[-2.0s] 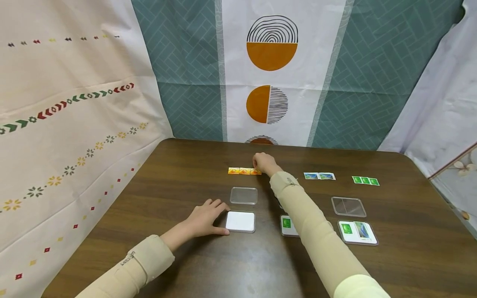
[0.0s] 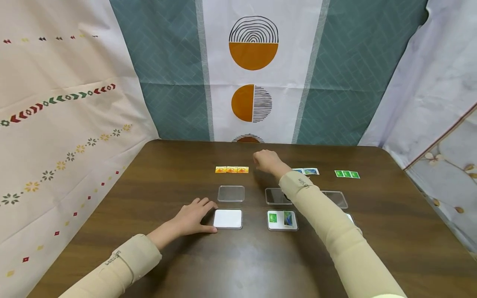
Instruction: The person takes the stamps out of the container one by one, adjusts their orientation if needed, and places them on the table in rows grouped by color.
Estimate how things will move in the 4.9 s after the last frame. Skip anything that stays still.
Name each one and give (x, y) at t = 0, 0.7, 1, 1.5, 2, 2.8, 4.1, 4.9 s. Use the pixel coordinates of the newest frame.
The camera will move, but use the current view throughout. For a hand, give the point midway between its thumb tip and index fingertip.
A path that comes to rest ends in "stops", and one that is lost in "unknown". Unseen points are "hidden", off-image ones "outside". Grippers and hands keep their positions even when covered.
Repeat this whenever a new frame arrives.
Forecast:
left hand: (215, 221) (216, 220) (217, 219) (220, 213) (230, 211) (253, 210) (268, 214) (268, 219)
right hand: (256, 166) (262, 169) (266, 172) (269, 175) (270, 179) (275, 191) (287, 211) (285, 212)

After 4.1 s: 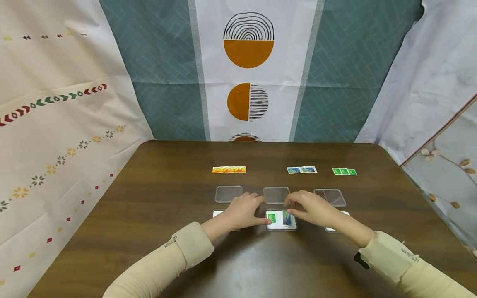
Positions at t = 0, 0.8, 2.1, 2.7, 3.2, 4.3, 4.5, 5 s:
right hand: (285, 211) (284, 213) (276, 215) stops

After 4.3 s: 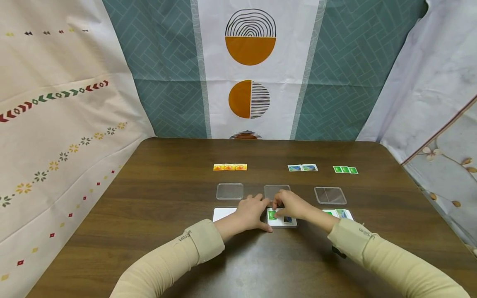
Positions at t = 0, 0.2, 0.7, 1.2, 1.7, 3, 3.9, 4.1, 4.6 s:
small green stamp: (272, 214) (272, 215) (272, 214) (272, 216) (273, 215) (281, 215) (296, 204) (297, 203) (303, 198)
right hand: (274, 215) (273, 214) (274, 213) (275, 213) (272, 212) (279, 211) (294, 201) (296, 199) (302, 195)

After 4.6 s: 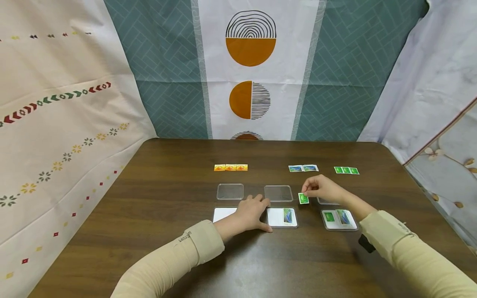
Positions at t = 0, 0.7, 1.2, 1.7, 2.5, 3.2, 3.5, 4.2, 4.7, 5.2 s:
small green stamp: (303, 198) (314, 191) (319, 184) (325, 175) (329, 171) stops
right hand: (303, 195) (313, 189) (318, 181) (324, 173) (329, 168) stops

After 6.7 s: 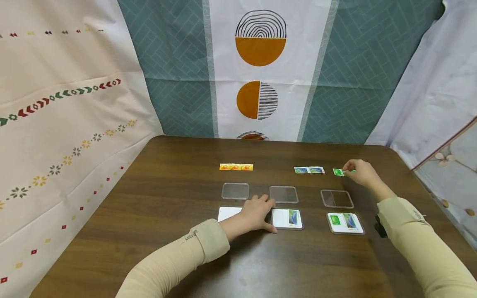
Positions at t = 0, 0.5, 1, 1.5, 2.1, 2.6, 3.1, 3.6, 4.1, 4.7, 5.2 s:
right hand: (343, 172) (340, 176) (334, 184) (326, 192) (312, 199) (302, 208) (296, 213) stops

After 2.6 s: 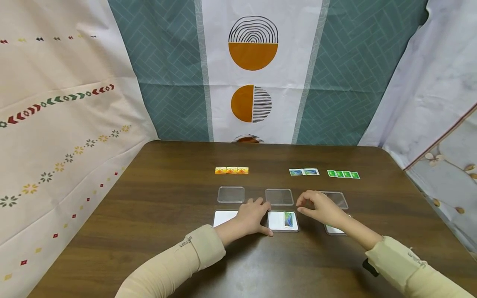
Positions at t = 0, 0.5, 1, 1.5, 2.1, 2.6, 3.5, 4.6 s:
blue-green landscape stamp: (288, 219) (288, 219) (288, 219) (289, 219) (289, 217) (290, 219) (294, 216) (297, 206)
right hand: (297, 209) (291, 215) (289, 218) (288, 218) (289, 217) (290, 218) (291, 216) (293, 207)

